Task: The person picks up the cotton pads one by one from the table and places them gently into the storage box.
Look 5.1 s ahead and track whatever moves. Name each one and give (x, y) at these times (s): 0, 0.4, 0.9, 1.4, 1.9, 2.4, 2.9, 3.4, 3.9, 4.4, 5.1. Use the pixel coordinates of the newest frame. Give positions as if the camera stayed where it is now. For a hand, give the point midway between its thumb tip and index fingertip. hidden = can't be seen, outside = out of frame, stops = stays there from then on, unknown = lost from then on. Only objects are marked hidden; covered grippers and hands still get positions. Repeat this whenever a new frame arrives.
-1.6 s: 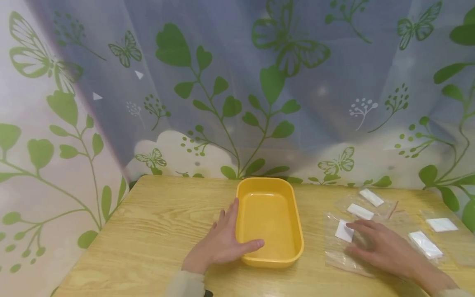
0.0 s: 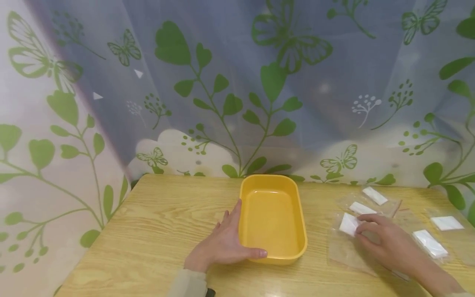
square cotton pad in clear zip bag: (348, 232) (354, 224) (350, 222) (343, 221) (332, 221) (322, 220) (314, 217) (304, 215) (296, 216) (290, 216) (279, 212)
right hand: (350, 232) (357, 224) (354, 220) (347, 220) (335, 219) (326, 218) (317, 214) (308, 211) (300, 211) (293, 210) (282, 204)

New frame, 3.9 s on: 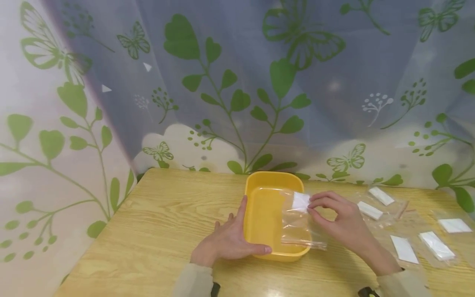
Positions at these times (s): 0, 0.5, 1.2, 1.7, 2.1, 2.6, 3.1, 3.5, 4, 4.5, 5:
square cotton pad in clear zip bag: (301, 214) (296, 213) (285, 209) (279, 206) (277, 206) (278, 219) stops
right hand: (306, 209) (299, 208) (288, 202) (283, 202) (281, 201) (286, 198) (290, 198) (299, 196) (309, 196) (316, 197) (327, 200)

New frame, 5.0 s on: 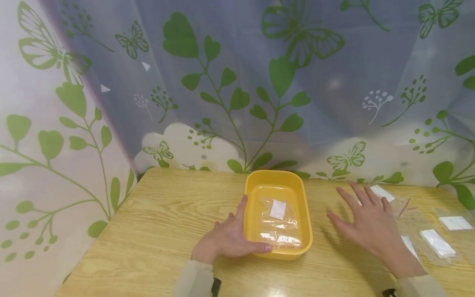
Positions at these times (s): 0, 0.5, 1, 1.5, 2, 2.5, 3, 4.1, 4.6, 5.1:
narrow cotton pad in clear zip bag: (370, 209) (370, 209) (370, 209) (370, 209) (370, 209) (367, 208) (366, 208) (360, 208) (356, 209) (352, 209)
right hand: (327, 199) (339, 200) (351, 200) (355, 200) (358, 199) (357, 208) (357, 211) (357, 209) (356, 209) (352, 208)

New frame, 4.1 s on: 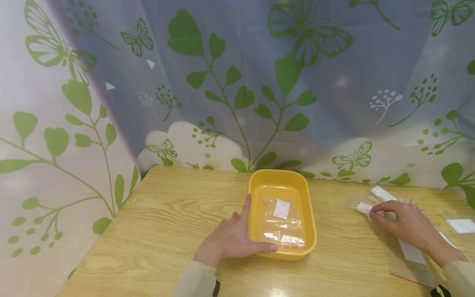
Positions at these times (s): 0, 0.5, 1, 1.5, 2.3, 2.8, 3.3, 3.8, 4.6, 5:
narrow cotton pad in clear zip bag: (367, 210) (363, 211) (359, 210) (357, 210) (356, 206) (351, 203) (345, 202) (338, 202) (315, 199) (305, 199)
right hand: (362, 210) (361, 210) (358, 209) (358, 210) (358, 208) (353, 206) (348, 206) (343, 206) (320, 202) (310, 202)

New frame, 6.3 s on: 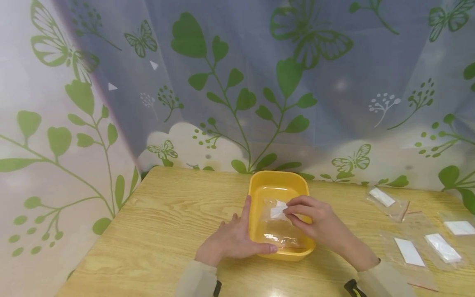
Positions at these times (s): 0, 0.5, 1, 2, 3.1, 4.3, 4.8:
narrow cotton pad in clear zip bag: (278, 212) (279, 231) stops
right hand: (284, 212) (281, 215) (288, 211) (310, 208) (339, 214) (377, 228) (389, 240)

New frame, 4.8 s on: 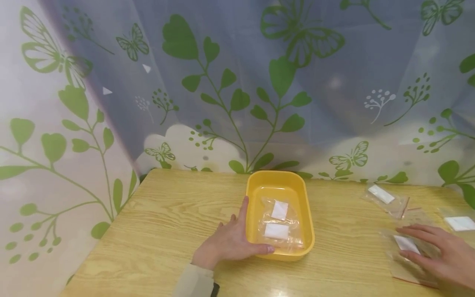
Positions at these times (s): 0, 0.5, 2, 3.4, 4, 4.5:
rectangular cotton pad in clear zip bag: (407, 247) (408, 248) (385, 239) (354, 220) (340, 216) (323, 213)
right hand: (389, 238) (392, 248) (373, 225) (346, 205) (336, 203) (321, 199)

